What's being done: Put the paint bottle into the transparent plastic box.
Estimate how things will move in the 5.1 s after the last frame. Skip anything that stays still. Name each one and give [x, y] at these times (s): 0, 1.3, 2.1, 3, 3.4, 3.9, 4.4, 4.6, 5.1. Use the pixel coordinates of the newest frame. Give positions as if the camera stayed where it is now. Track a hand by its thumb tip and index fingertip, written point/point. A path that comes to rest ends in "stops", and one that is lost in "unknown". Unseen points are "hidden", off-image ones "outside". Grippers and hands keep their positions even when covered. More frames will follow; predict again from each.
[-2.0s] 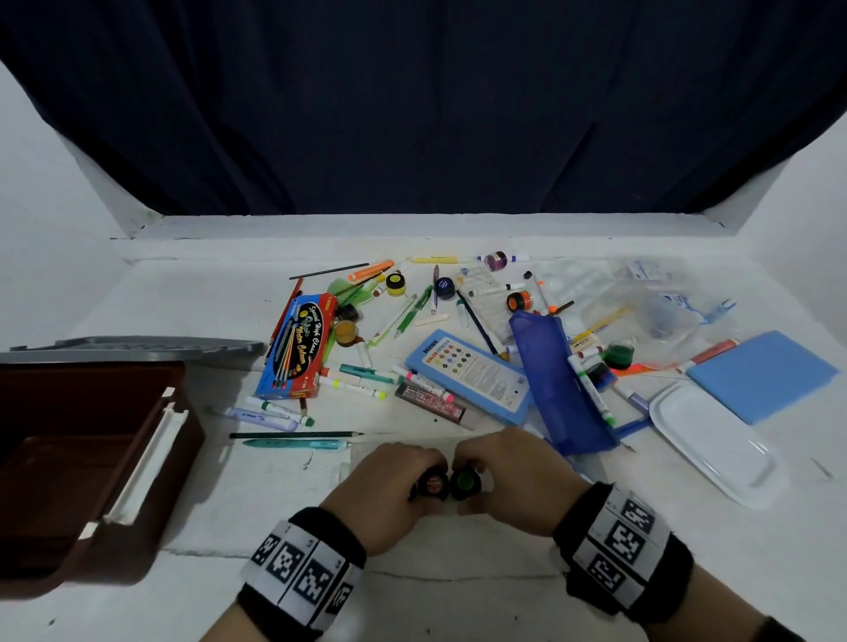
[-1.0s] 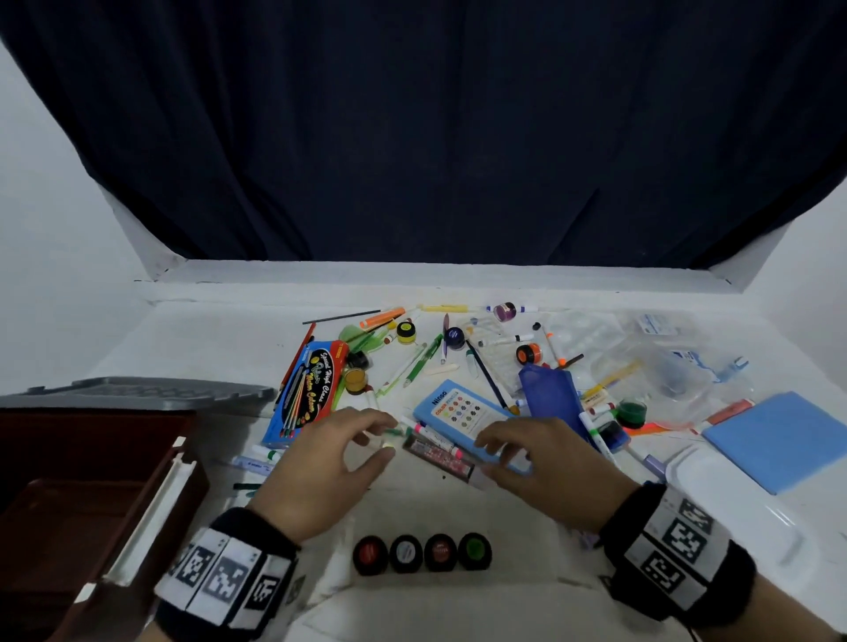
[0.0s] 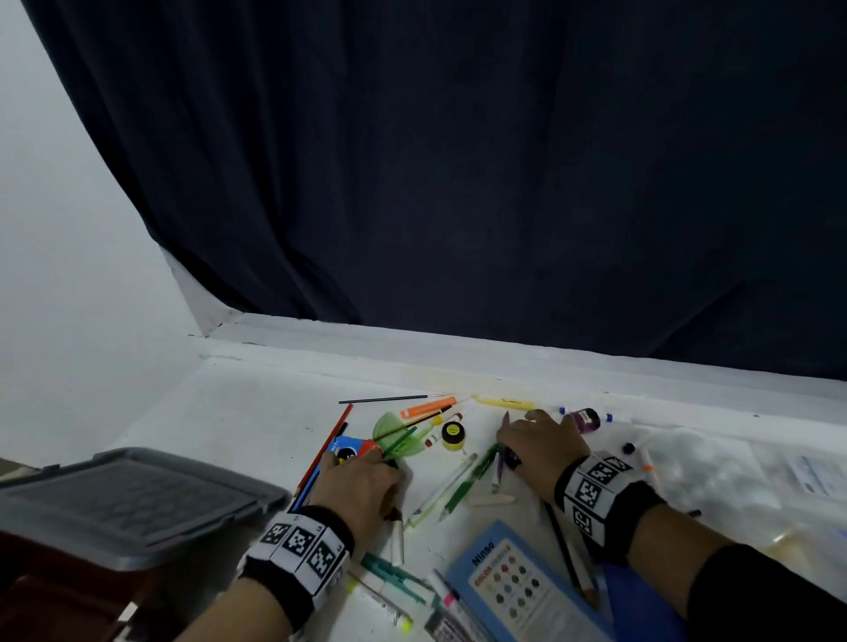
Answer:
ochre paint bottle: [392, 507] outside outside outside stops
navy paint bottle: [510, 455] outside outside outside stops
orange paint bottle: [619, 507] [619, 507] [619, 507] [619, 507] [619, 507] [624, 500] [589, 568] outside outside
left hand: [390, 501]/[396, 491] outside outside outside [647, 551]/[680, 552] [611, 515]/[639, 509] [629, 590]/[622, 549] outside outside
right hand: [527, 455]/[506, 437] outside outside outside outside outside outside outside outside

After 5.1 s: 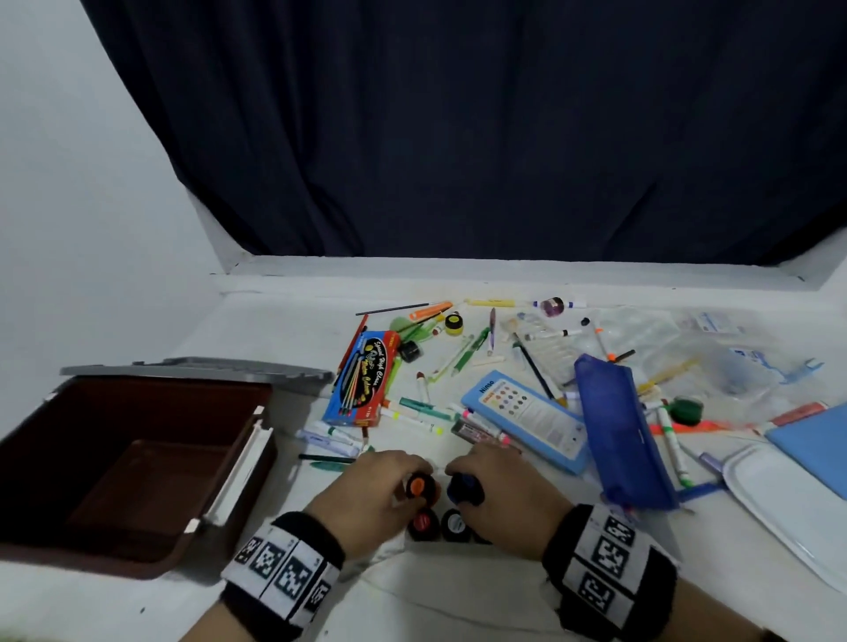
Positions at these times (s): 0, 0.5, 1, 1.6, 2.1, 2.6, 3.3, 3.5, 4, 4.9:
black paint bottle: [409, 351] [409, 351] [409, 351] [411, 350] [413, 350] [417, 350] [445, 350] [451, 405] [483, 487] [484, 490]
yellow paint bottle: [454, 323] [454, 323] [454, 323] [454, 323] [454, 323] [456, 326] [501, 333] [517, 391] [524, 480] [519, 494]
left hand: [427, 495]/[436, 475] [431, 484]/[434, 474] [429, 492]/[431, 470] [432, 380]/[435, 366] [420, 343]/[424, 331] [424, 337]/[426, 343] [447, 348]/[449, 323] [457, 396]/[471, 375] [501, 498]/[519, 440] [497, 500]/[495, 477]
right hand: [461, 498]/[468, 499] [449, 491]/[442, 468] [448, 479]/[449, 472] [491, 404]/[490, 405] [468, 320]/[456, 303] [469, 323]/[451, 322] [497, 349]/[491, 331] [510, 412]/[503, 389] [513, 494]/[500, 457] [516, 495]/[505, 469]

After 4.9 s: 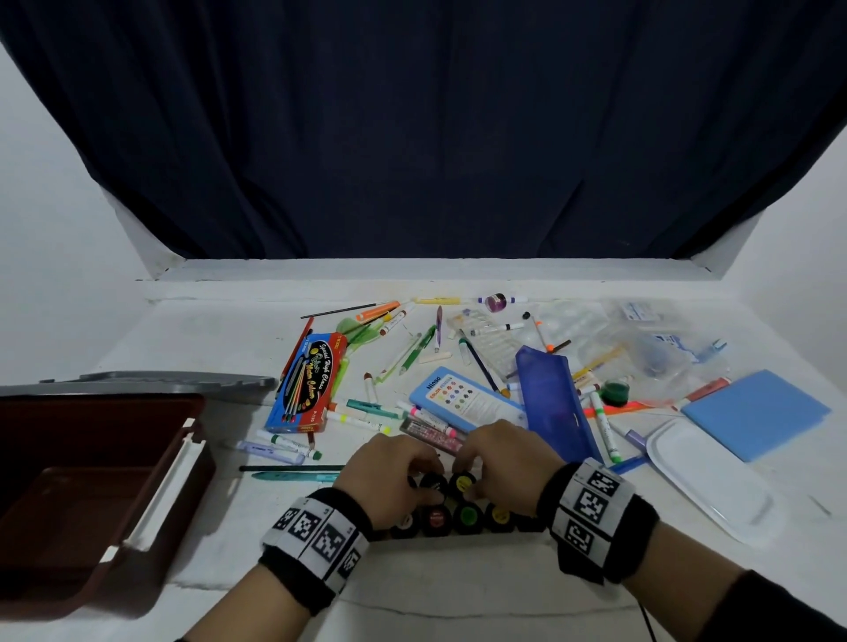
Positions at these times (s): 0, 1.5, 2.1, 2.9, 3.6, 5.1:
yellow paint bottle: [463, 484] [497, 465] hidden hidden hidden [466, 484]
purple paint bottle: [495, 303] [495, 303] [503, 302] [526, 396] [498, 472] [495, 483]
dark green paint bottle: [614, 393] [637, 294] [620, 280] [585, 373] [532, 469] hidden
left hand: [442, 493]/[441, 470] [561, 306]/[558, 302] [503, 302]/[504, 310] [544, 406]/[544, 391] [515, 497]/[509, 448] [389, 573]/[398, 472]
right hand: [460, 486]/[450, 461] [638, 302]/[642, 296] [632, 276]/[615, 286] [586, 371]/[584, 370] [532, 491]/[536, 463] [510, 543]/[497, 467]

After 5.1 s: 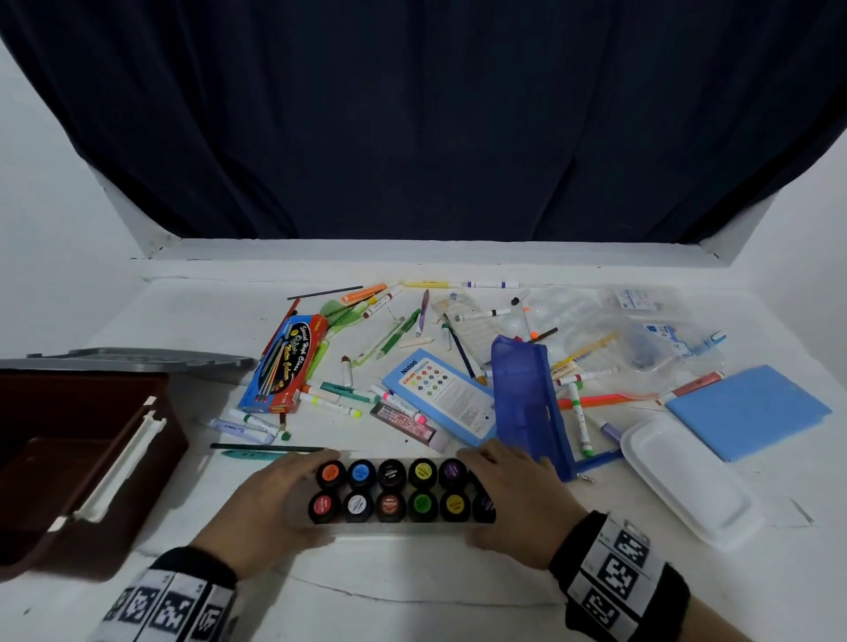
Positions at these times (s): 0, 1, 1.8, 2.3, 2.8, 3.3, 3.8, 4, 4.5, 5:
brown paint bottle: [390, 506] [387, 460] [380, 558] stops
light green paint bottle: [422, 506] [420, 459] [415, 558] stops
ochre paint bottle: [455, 506] [455, 459] [450, 556] stops
navy paint bottle: [484, 507] [483, 460] [484, 555] stops
orange paint bottle: [331, 474] [325, 428] [315, 521] stops
blue paint bottle: [361, 473] [356, 428] [348, 521] stops
black paint bottle: [392, 473] [390, 428] [383, 521] stops
yellow paint bottle: [422, 473] [422, 427] [416, 520] stops
purple paint bottle: [453, 473] [452, 427] [446, 519] stops
red paint bottle: [323, 506] [320, 460] [309, 555] stops
white paint bottle: [357, 506] [355, 460] [346, 557] stops
transparent plastic paint box: [404, 494] [407, 449] [399, 538] [398, 540] [396, 533] [400, 540] stops
left hand: [336, 556]/[352, 458] [341, 494]/[337, 415] [340, 574]/[333, 487] [349, 500]/[346, 457] [289, 486]/[296, 488] [297, 553]/[294, 528] [300, 555]/[291, 542] [301, 558]/[288, 552] [301, 560]/[292, 552] [302, 555]/[293, 547]
right hand: [461, 533]/[457, 456] [449, 492]/[450, 411] [437, 569]/[454, 482] [463, 466]/[488, 443] [493, 469]/[510, 492] [469, 529]/[488, 505] [466, 520]/[502, 516] [463, 524]/[497, 514] [464, 523]/[496, 519] [443, 534]/[460, 483]

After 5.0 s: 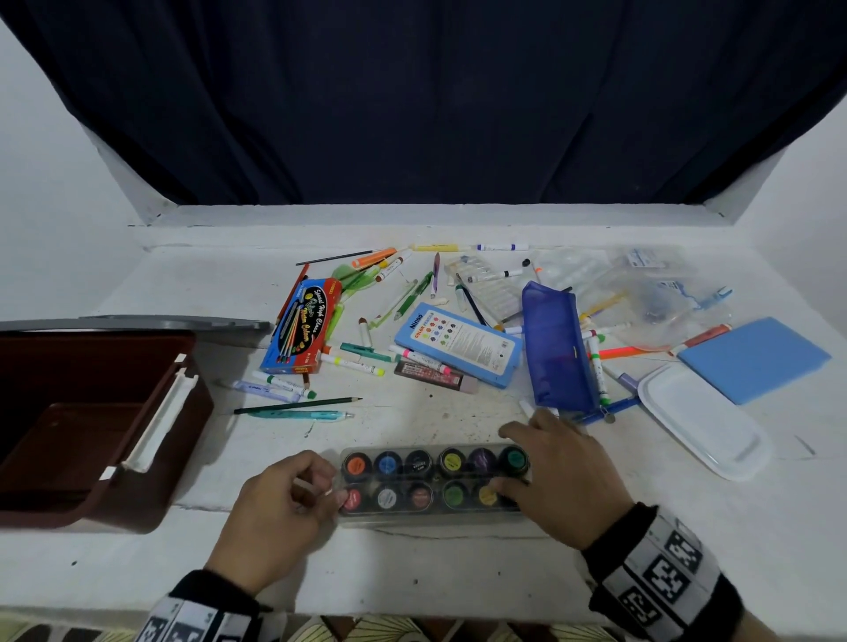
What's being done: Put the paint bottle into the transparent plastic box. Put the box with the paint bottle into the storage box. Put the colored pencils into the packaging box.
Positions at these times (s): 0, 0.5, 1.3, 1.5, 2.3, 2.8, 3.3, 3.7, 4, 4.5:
brown paint bottle: [421, 496] [420, 483] [280, 392] [183, 406] [40, 437] [72, 432] stops
light green paint bottle: [454, 495] [454, 482] [322, 388] [226, 405] [72, 430] [105, 430] stops
ochre paint bottle: [487, 495] [484, 481] [358, 385] [264, 403] [97, 422] [129, 429] stops
orange paint bottle: [355, 466] [358, 451] [202, 357] [105, 365] [12, 420] [24, 410] [29, 409] stops
blue paint bottle: [388, 465] [389, 451] [246, 356] [152, 366] [41, 414] [60, 409] stops
black paint bottle: [418, 463] [419, 450] [285, 355] [194, 367] [64, 408] [89, 407] stops
yellow paint bottle: [453, 462] [451, 449] [325, 354] [238, 367] [89, 399] [117, 404] stops
red paint bottle: [351, 499] [296, 463] [198, 399] [95, 408] outside outside [4, 440] stops
white paint bottle: [386, 498] [387, 484] [240, 395] [138, 408] [11, 444] [37, 434] stops
transparent plastic paint box: [435, 483] [429, 470] [299, 379] [216, 390] [81, 423] [102, 420] [94, 421] stops
left hand: [344, 499]/[336, 491] [365, 460]/[357, 449] [93, 349]/[104, 333] outside outside outside outside [88, 398]/[112, 375] [337, 389]/[346, 377] [409, 311]/[406, 299]
right hand: [482, 473]/[493, 427] [462, 515]/[436, 427] [328, 416]/[311, 332] [219, 434]/[215, 348] [18, 459]/[62, 404] [119, 419]/[105, 403] [69, 384]/[67, 379] [268, 391]/[252, 378] [488, 412]/[481, 397] [510, 370]/[500, 349]

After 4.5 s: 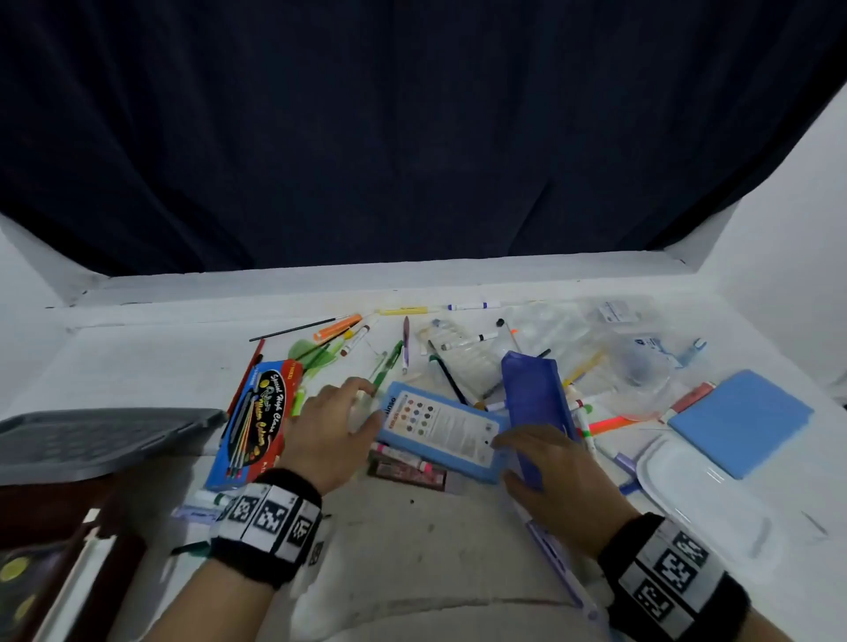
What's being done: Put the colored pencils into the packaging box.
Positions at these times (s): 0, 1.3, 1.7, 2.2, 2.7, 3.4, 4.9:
red and blue colored pencil packaging box: [255, 424] [295, 391] [322, 411] [254, 603] outside [233, 634] [275, 587]
clear ridged plastic tray: [461, 355] [438, 333] [469, 406] [455, 577] [411, 580] [396, 579] hidden
white marker with blue cap: hidden hidden hidden hidden [259, 473] [259, 473] [276, 412]
left hand: [381, 409]/[376, 392] [320, 418]/[302, 370] [353, 465]/[326, 372] outside/[293, 551] outside/[266, 578] outside/[294, 558] [288, 450]/[297, 440]
right hand: [501, 475]/[488, 447] [468, 344]/[458, 330] [504, 436]/[496, 406] [497, 565]/[461, 529] [410, 639]/[413, 537] [432, 604]/[389, 528] [338, 429]/[339, 428]

